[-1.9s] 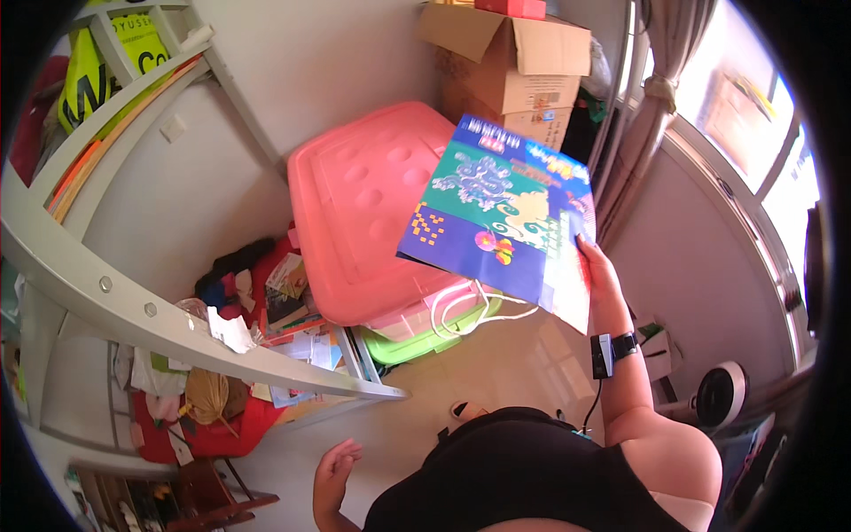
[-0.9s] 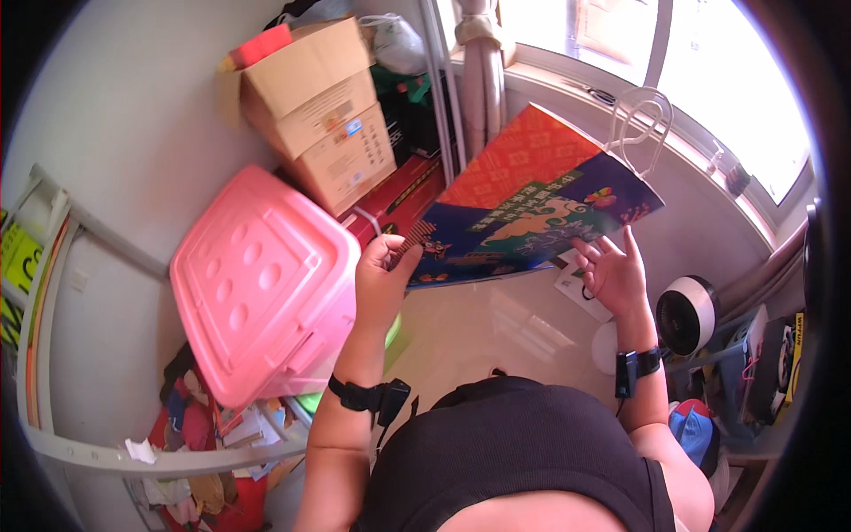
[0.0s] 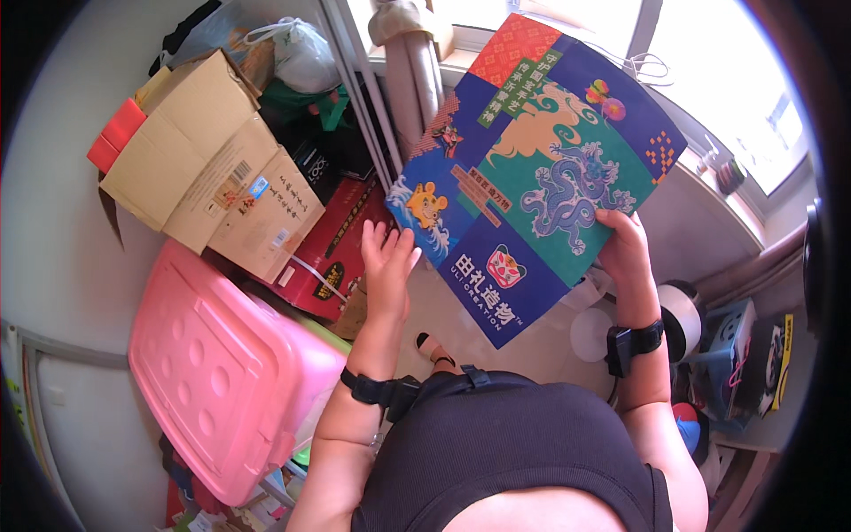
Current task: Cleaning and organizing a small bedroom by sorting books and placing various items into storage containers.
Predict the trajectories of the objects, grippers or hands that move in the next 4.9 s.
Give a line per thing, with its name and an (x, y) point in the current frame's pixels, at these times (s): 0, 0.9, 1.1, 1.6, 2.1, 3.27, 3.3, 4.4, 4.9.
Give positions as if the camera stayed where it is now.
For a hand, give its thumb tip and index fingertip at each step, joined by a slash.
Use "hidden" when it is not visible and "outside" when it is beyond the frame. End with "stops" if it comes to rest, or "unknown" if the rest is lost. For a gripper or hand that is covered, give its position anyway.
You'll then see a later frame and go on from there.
colorful blue patterned paper gift bag: (535, 170) (494, 143) (489, 162) (552, 178) (445, 232) (405, 210) (404, 210) (445, 248) (435, 233)
left hand: (406, 230)/(373, 218) (407, 248)/(392, 213) (401, 253)/(385, 213) (521, 313)/(474, 238) (546, 372)/(502, 275) (409, 352)/(393, 301) (407, 351)/(396, 304) (417, 375)/(370, 320) (439, 369)/(425, 325)
right hand: (602, 208)/(589, 179) (553, 225)/(544, 196) (559, 216)/(551, 188) (568, 259)/(563, 236) (582, 369)/(566, 350) (573, 283)/(551, 262) (574, 285)/(551, 266) (629, 286)/(676, 225) (566, 195)/(543, 175)

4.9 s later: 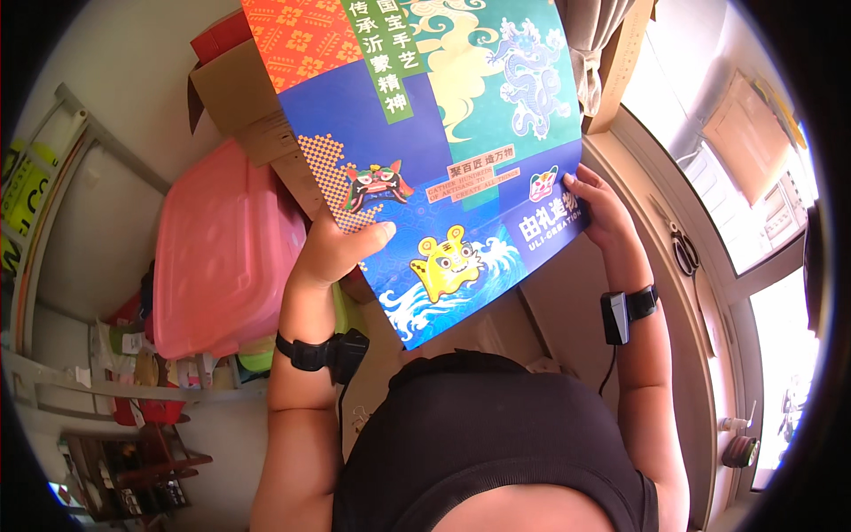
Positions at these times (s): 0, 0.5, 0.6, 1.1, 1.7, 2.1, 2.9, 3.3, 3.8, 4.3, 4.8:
colorful blue patterned paper gift bag: (432, 133) (471, 231) (465, 245) (478, 263) (492, 235) (525, 240) (521, 249) (513, 245) (454, 273) (436, 291) (440, 277)
left hand: (387, 223)/(391, 171) (399, 209)/(391, 198) (380, 239)/(376, 219) (375, 229)/(370, 221) (413, 241)/(398, 221) (414, 250)/(391, 230) (402, 263)/(393, 263) (390, 271)/(382, 265) (347, 279)/(345, 270) (353, 277)/(369, 265) (367, 271)/(371, 255)
right hand: (566, 172)/(553, 160) (583, 186)/(577, 175) (545, 197)/(543, 182) (657, 215)/(641, 195) (679, 194)/(662, 198) (706, 183)/(702, 198) (689, 176)/(689, 187) (691, 181)/(691, 196) (679, 282)/(619, 290) (613, 418)/(563, 293) (592, 399)/(556, 288)

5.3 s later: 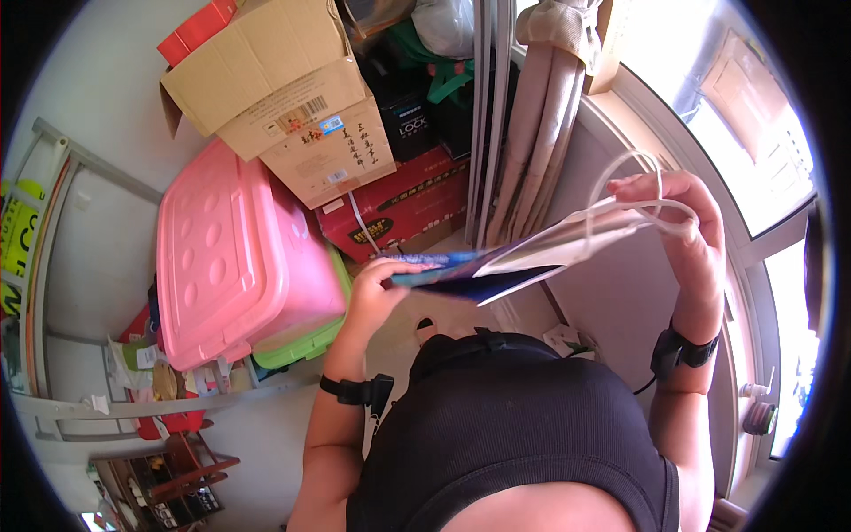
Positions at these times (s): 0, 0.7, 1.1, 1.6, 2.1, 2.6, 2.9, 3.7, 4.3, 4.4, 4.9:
colorful blue patterned paper gift bag: (499, 263) (496, 166) (476, 181) (505, 188) (488, 156) (454, 132) (432, 142) (394, 168) (375, 156) (367, 141) (367, 111)
left hand: (414, 277)/(410, 263) (393, 203)/(390, 200) (385, 193)/(383, 196) (290, 214)/(306, 200) unknown
right hand: (693, 232)/(643, 190) (545, 258)/(548, 235) (511, 280)/(516, 252) (512, 263)/(516, 254) (502, 220)/(504, 211) (473, 188)/(474, 179) (444, 192)/(444, 184) (437, 220)/(422, 186) (429, 199)/(411, 165) (420, 185)/(404, 149) (388, 137)/(381, 110)

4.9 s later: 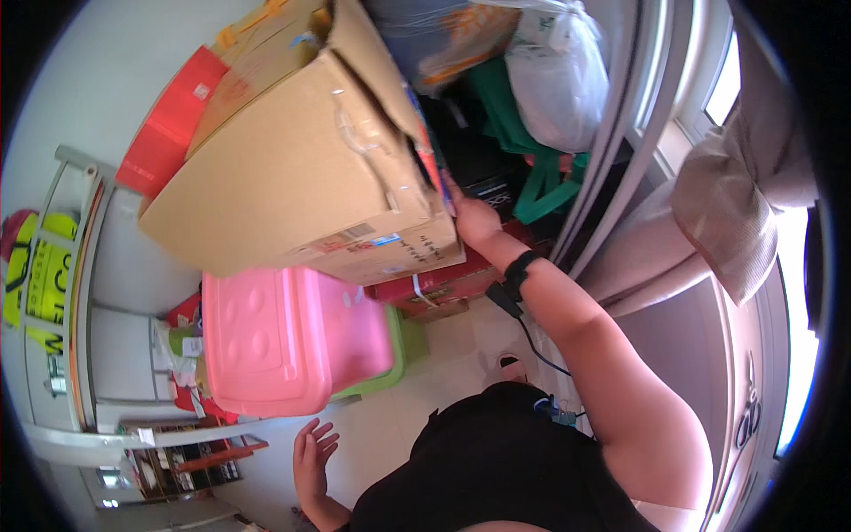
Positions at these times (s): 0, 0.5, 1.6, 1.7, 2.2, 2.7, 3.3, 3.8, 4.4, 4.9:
left hand: (306, 430)/(315, 418) (319, 458)/(328, 449) (415, 531)/(416, 530) (426, 530)/(427, 526) (289, 517)/(293, 514) (290, 525)/(290, 523) (300, 517)/(307, 521) (324, 524)/(328, 523) (303, 412)/(306, 406) (321, 447)/(326, 443)
right hand: (456, 204)/(450, 166) (497, 296)/(501, 295) (352, 407)/(358, 402) (334, 418)/(338, 411) (274, 414)/(274, 412) (247, 434)/(249, 431) (240, 492)/(240, 490) (251, 499)/(250, 497) (275, 511)/(274, 510) (285, 506)/(284, 505)

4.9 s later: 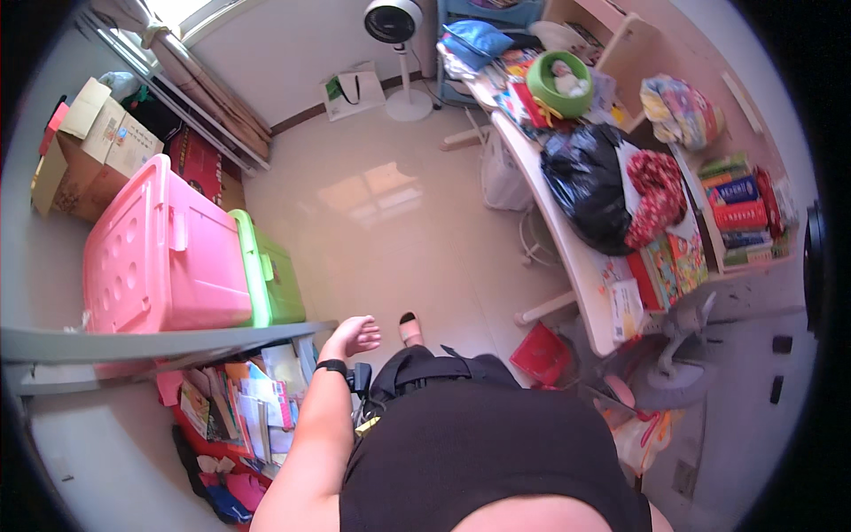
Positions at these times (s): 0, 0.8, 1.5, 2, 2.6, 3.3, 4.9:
white and green paper bag with black handles: (352, 93) (352, 93) (352, 93) (352, 93) (360, 89) (363, 101) outside
left hand: (370, 314)/(373, 318) (259, 199)/(267, 204) (328, 94)/(327, 96) (337, 95)/(337, 93) (344, 91)/(344, 91) (349, 98)/(348, 102) outside
right hand: (557, 411)/(559, 414) (482, 192)/(485, 195) (411, 157)/(412, 154) (356, 162)/(352, 161) (357, 152)/(353, 150) (361, 149)/(359, 146) outside

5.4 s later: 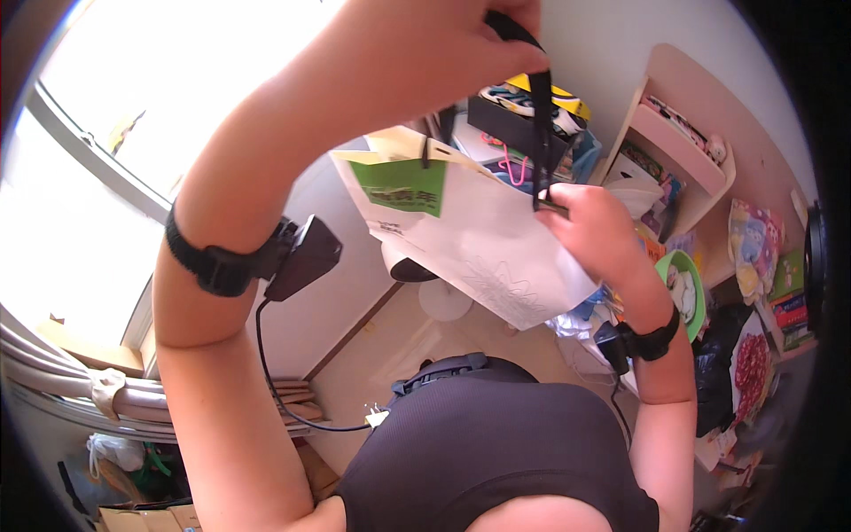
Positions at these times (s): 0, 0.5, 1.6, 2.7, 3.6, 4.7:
white and green paper bag with black handles: (465, 233) (441, 208) hidden hidden hidden hidden
left hand: (557, 55)/(527, 42) (314, 213)/(288, 155) outside unknown
right hand: (546, 212)/(550, 202) (513, 179)/(504, 168) (234, 297)/(221, 292) (235, 437)/(235, 435) (214, 427)/(215, 428) (358, 508)/(364, 507)

